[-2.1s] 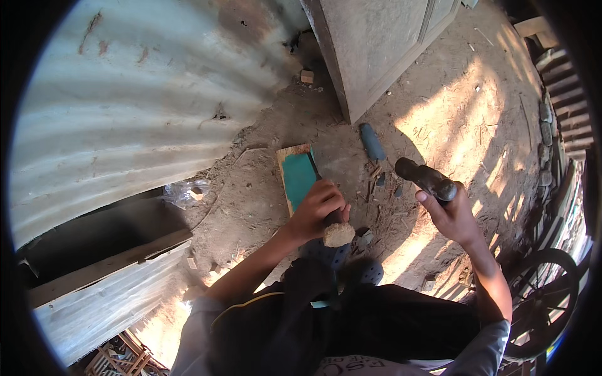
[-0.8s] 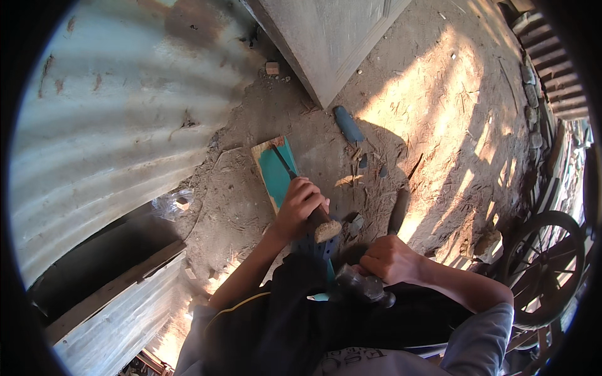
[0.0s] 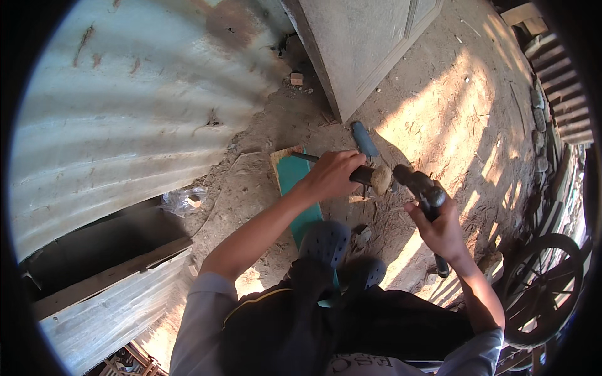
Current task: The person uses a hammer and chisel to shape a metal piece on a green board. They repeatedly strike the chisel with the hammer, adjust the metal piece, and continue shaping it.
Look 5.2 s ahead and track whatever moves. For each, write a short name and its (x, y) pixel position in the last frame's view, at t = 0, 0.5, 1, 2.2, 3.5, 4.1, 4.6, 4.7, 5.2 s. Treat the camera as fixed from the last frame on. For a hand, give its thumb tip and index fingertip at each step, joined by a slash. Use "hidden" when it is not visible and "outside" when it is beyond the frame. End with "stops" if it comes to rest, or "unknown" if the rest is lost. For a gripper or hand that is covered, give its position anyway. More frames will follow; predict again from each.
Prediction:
ball-peen hammer with black handle: (427, 197) (478, 170) (465, 173) (479, 175) (482, 194) (492, 203) (479, 198) stops
chisel with mushroomed wooden handle: (344, 169) (355, 156) (355, 155) (346, 156) (357, 154) (353, 159) (345, 169) (344, 168) (343, 176)
left hand: (353, 181)/(357, 165) (369, 164)/(367, 148) (369, 164)/(367, 147) (357, 161)/(358, 147) (372, 160)/(363, 150) (367, 163)/(362, 153) (352, 174)/(354, 164) (350, 174)/(351, 164) (349, 183)/(351, 173)
right hand: (409, 202)/(414, 191) (486, 155)/(471, 152) (472, 155)/(459, 152) (491, 157)/(478, 155) (509, 174)/(488, 176) (522, 179)/(506, 185) (500, 179)/(483, 189) stops

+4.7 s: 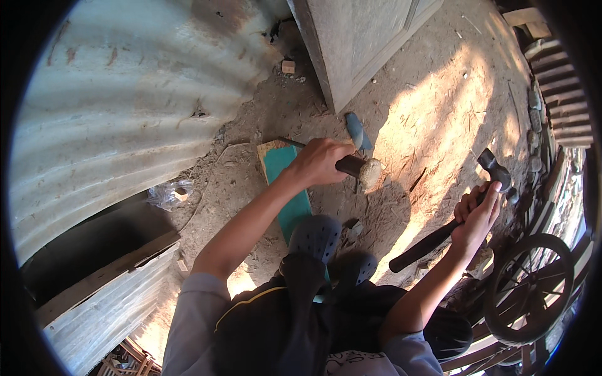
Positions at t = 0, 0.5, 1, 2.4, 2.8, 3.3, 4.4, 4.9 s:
ball-peen hammer with black handle: (480, 199) (481, 200) (478, 201) (474, 202) (454, 203) (410, 183) (428, 189) (398, 189)
chisel with mushroomed wooden handle: (338, 162) (337, 169) (340, 167) (340, 161) (343, 157) (339, 152) (329, 153) (322, 156)
left hand: (344, 167)/(345, 157) (343, 178)/(345, 166) (347, 175)/(350, 164) (350, 168)/(350, 159) (353, 162)/(353, 154) (353, 161)/(354, 146) (337, 162)/(335, 150) (337, 157)/(330, 154)
right hand: (500, 182)/(482, 190) (502, 186)/(484, 190) (498, 186)/(480, 190) (492, 188)/(475, 192) (461, 186)/(441, 196) (437, 181)/(420, 188) (430, 184)/(417, 194) (392, 186)/(385, 192)

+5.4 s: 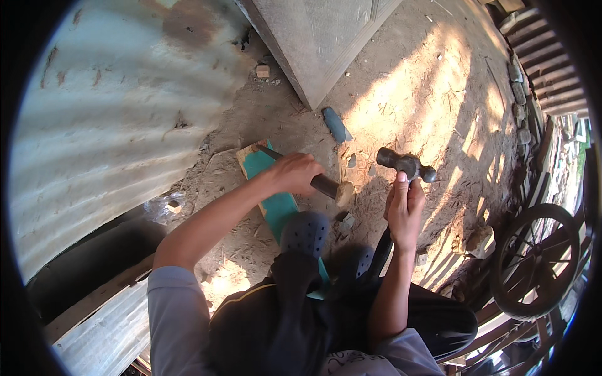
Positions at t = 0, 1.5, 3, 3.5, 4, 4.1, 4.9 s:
ball-peen hammer with black handle: (404, 180) (370, 171) (127, 31) (148, 55) (138, 69) (135, 72) (136, 59)
chisel with mushroomed wooden handle: (309, 176) (257, 174) (217, 150) (223, 147) stops
left hand: (312, 181)/(314, 173) (273, 158)/(260, 157) (238, 142)/(230, 145) (241, 141)/(234, 141) (241, 143)/(234, 143) (242, 143)/(234, 142) (243, 140)/(238, 136)
right hand: (401, 174)/(393, 189) (356, 181)/(357, 171) (118, 81)/(148, 69) (144, 102)/(151, 74) (138, 111)/(143, 83) (133, 117)/(141, 87) (134, 123)/(172, 104)

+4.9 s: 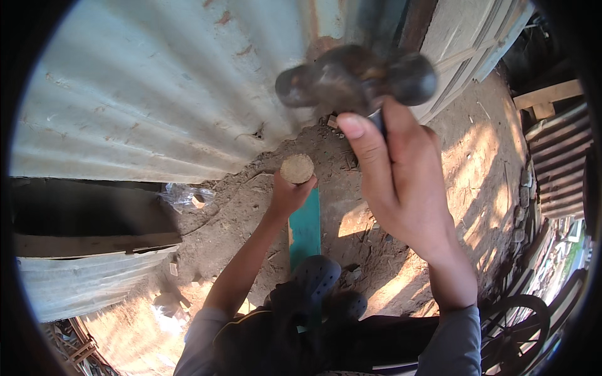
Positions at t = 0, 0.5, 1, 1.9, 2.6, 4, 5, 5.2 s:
ball-peen hammer with black handle: (359, 89) (356, 119) (364, 174) (340, 166) (377, 189) (408, 254) (429, 273) (428, 268)
chisel with mushroomed wooden handle: (296, 170) (302, 167) (284, 165) (302, 174) (279, 176) (343, 223) (352, 222) (351, 223)
left hand: (317, 174)/(313, 169) (321, 178)/(318, 170) (306, 168)/(300, 164) (322, 171)/(319, 166) (301, 174)/(297, 175) (357, 243)/(357, 233) (363, 228)/(364, 224) (358, 232)/(363, 224)
right hand: (338, 134)/(360, 139) (331, 156)/(345, 143) (358, 189)/(368, 176) (341, 181)/(354, 163) (370, 201)/(374, 190) (408, 248)/(401, 253) (442, 264)/(431, 271) (438, 259)/(426, 267)

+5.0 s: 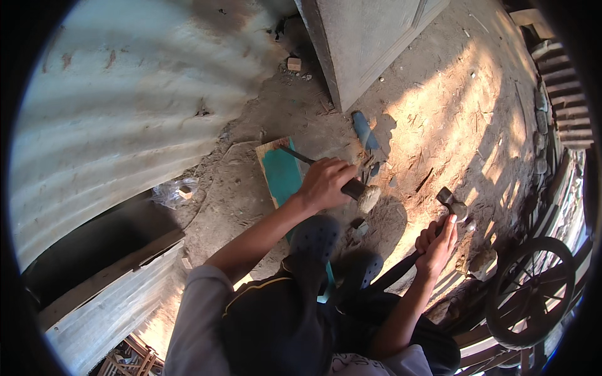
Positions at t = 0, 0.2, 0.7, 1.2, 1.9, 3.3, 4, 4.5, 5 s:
ball-peen hammer with black handle: (440, 227) (438, 222) (442, 221) (442, 219) (404, 209) (422, 206) stops
right hand: (454, 215)/(442, 225) (449, 210)/(435, 220) (453, 209)/(439, 220) (447, 210)/(435, 223) (397, 205)/(392, 214) (422, 199)/(412, 208) stops

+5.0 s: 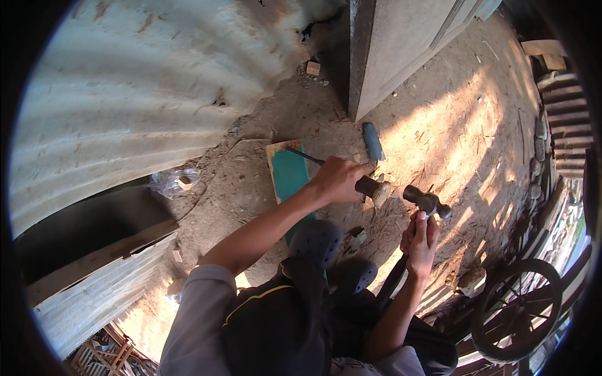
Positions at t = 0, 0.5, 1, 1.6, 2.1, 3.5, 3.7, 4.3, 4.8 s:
ball-peen hammer with black handle: (422, 217) (425, 216) (424, 216) (422, 215) (418, 213) (393, 209) (372, 200) (370, 226) (370, 226)
chisel with mushroomed wooden handle: (344, 176) (344, 174) (345, 173) (345, 172) (344, 174) (326, 197) (342, 215) (324, 186) (331, 179)
left hand: (356, 190)/(357, 179) (357, 187)/(357, 176) (361, 184)/(358, 174) (357, 184)/(360, 170) (357, 186)/(358, 172) (334, 219)/(343, 209) (346, 232)/(355, 223) (333, 205)/(336, 181) (301, 217)/(293, 190)
right hand: (425, 211)/(413, 219) (427, 211)/(416, 219) (426, 211)/(414, 219) (425, 210)/(413, 217) (415, 212)/(407, 214) (385, 205)/(385, 206) (377, 199)/(381, 193) (351, 207)/(352, 184) (349, 192)/(357, 179)

